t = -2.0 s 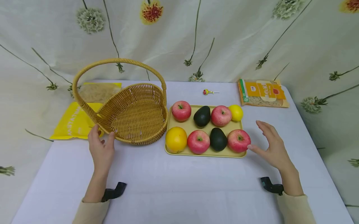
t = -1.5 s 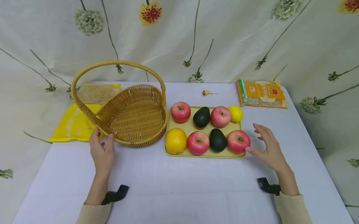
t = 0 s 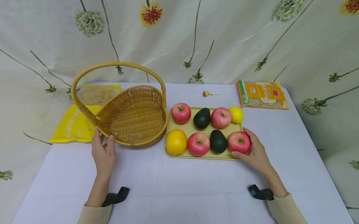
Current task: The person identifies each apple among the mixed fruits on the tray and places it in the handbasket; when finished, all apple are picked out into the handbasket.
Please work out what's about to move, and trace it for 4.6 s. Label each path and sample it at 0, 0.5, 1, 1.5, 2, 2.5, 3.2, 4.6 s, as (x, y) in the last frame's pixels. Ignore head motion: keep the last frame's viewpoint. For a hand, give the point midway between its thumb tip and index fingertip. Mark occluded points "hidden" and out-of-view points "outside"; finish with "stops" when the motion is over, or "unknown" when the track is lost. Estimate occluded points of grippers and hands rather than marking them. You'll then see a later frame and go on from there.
red apple: (239, 143) (239, 143) (240, 143) (243, 140) (228, 133) (188, 126) (134, 110) (125, 109)
right hand: (231, 140) (230, 141) (231, 140) (235, 137) (218, 131) (178, 124) (125, 109) (121, 108)

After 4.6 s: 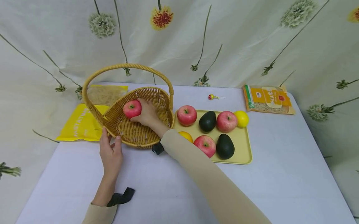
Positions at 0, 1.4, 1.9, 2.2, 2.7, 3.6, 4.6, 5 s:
red apple: (205, 146) (205, 146) (205, 146) (205, 146) (205, 146) (205, 147) (205, 146) (210, 139)
right hand: (128, 109) (190, 134) (213, 133) (211, 134) (206, 138) (200, 145) (198, 146) (203, 139)

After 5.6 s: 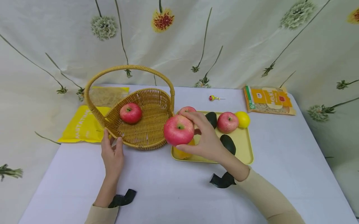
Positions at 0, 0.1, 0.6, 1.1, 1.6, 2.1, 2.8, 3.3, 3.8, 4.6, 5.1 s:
red apple: (179, 130) (168, 127) (145, 110) (147, 107) (149, 107) stops
right hand: (171, 129) (161, 125) (137, 108) (141, 104) (143, 105) (144, 106) (147, 105) (141, 105) (141, 123) (190, 103) (190, 104)

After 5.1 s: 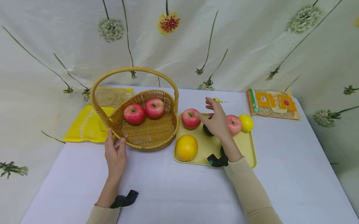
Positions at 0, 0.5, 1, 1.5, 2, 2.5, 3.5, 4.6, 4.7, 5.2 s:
red apple: (191, 119) (191, 119) (191, 119) (191, 119) (191, 119) (191, 118) (195, 117) (153, 127) (149, 127) (136, 131)
right hand: (194, 106) (191, 108) (190, 109) (187, 112) (185, 114) (183, 116) (187, 115) (145, 126) (141, 127) (129, 129)

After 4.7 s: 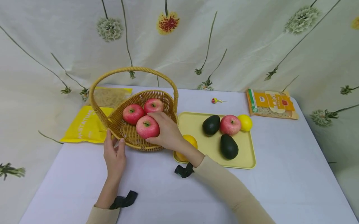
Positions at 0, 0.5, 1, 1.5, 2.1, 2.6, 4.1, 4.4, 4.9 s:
red apple: (148, 128) (135, 131) stops
right hand: (140, 127) (128, 129) (125, 132) (126, 132) (135, 135) (194, 125) (234, 116) (231, 117) (228, 119)

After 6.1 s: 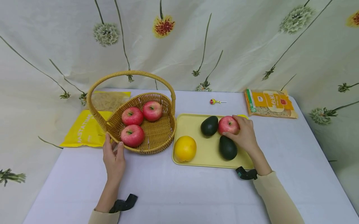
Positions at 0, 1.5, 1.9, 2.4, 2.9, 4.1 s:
red apple: (228, 126) (247, 119) (227, 124) (175, 122) (154, 124) (152, 129)
right hand: (221, 124) (239, 115) (220, 122) (166, 120) (145, 122) (145, 129)

